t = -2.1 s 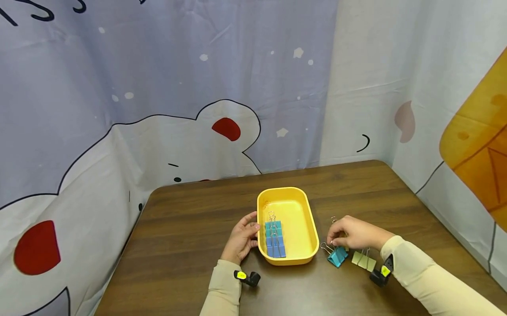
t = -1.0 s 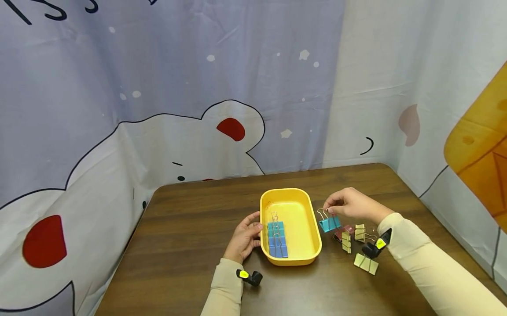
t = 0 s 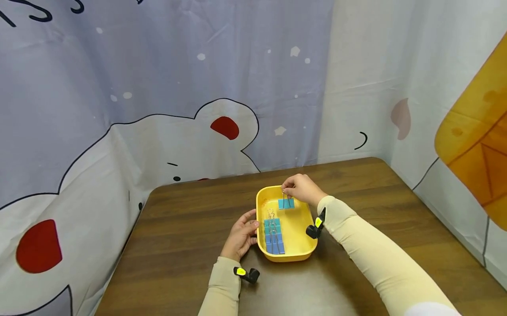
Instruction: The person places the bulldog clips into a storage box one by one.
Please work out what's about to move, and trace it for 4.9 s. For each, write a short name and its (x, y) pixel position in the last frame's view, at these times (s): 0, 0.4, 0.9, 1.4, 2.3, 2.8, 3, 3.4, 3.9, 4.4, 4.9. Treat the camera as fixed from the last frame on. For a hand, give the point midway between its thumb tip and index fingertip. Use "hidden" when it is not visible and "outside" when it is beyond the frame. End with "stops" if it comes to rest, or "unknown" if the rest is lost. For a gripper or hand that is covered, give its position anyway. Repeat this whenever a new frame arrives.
teal bulldog clip: (286, 204) (275, 210) (271, 214) stops
pink bulldog clip: (341, 225) (341, 225) (341, 225) (341, 225) (341, 225) (341, 225) (341, 225) (340, 227) (338, 217) (323, 211) (306, 217)
right hand: (282, 191) (272, 195) (268, 200) (268, 199) (323, 189) (328, 204) (328, 208) (328, 211) (331, 201) (318, 196) (303, 202)

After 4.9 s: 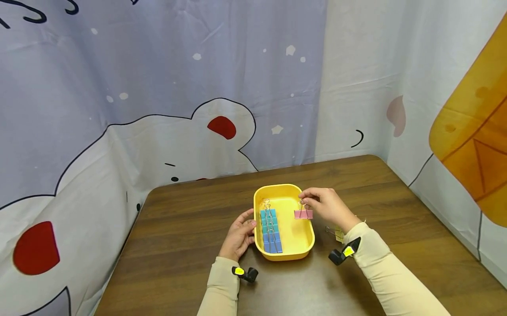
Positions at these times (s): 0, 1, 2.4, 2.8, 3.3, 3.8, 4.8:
pink bulldog clip: (303, 214) (294, 237) (295, 247) stops
right hand: (300, 200) (291, 223) (291, 229) (291, 227) (313, 213) (359, 206) (361, 212)

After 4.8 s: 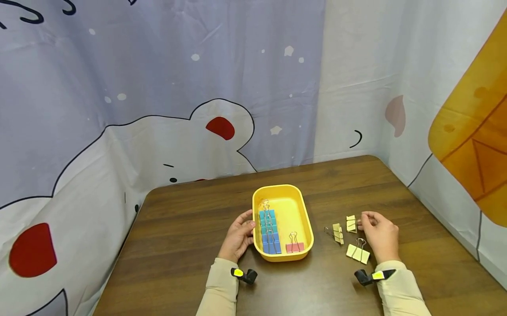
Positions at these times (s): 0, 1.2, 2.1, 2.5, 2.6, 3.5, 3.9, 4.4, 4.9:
yellow bulldog clip: (351, 224) (338, 192) (300, 199) (293, 218) (293, 220) (292, 234) (293, 239) stops
right hand: (360, 213) (348, 184) (304, 186) (291, 205) (290, 208) (288, 220) (288, 223) (290, 211) (319, 196)

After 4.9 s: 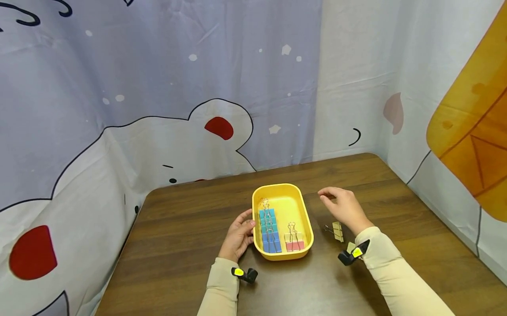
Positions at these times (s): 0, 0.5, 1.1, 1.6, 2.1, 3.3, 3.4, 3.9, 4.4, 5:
yellow bulldog clip: (337, 231) (337, 231) (338, 233) (338, 231) (330, 219) (295, 209) (294, 212) (291, 225) (292, 229) (292, 229)
right hand: (318, 194) (329, 207) (323, 223) (324, 220) (318, 207) (288, 196) (287, 198) (286, 211) (286, 216) (301, 197)

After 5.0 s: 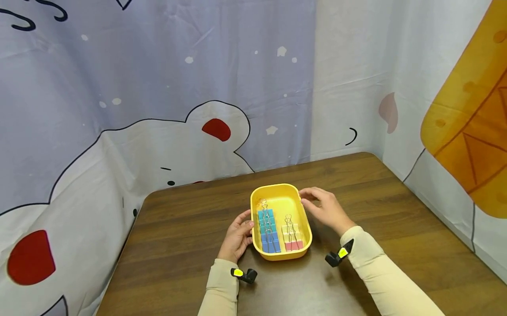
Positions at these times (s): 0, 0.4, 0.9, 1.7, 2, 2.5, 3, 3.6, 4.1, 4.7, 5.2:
yellow bulldog clip: (355, 250) (355, 250) (355, 250) (354, 247) (352, 241) (333, 215) (315, 201) (293, 199) (289, 205) (289, 218) (289, 220)
right hand: (299, 197) (340, 194) (350, 217) (349, 230) (349, 222) (330, 197) (313, 182) (290, 183) (284, 191) (282, 202) (282, 204)

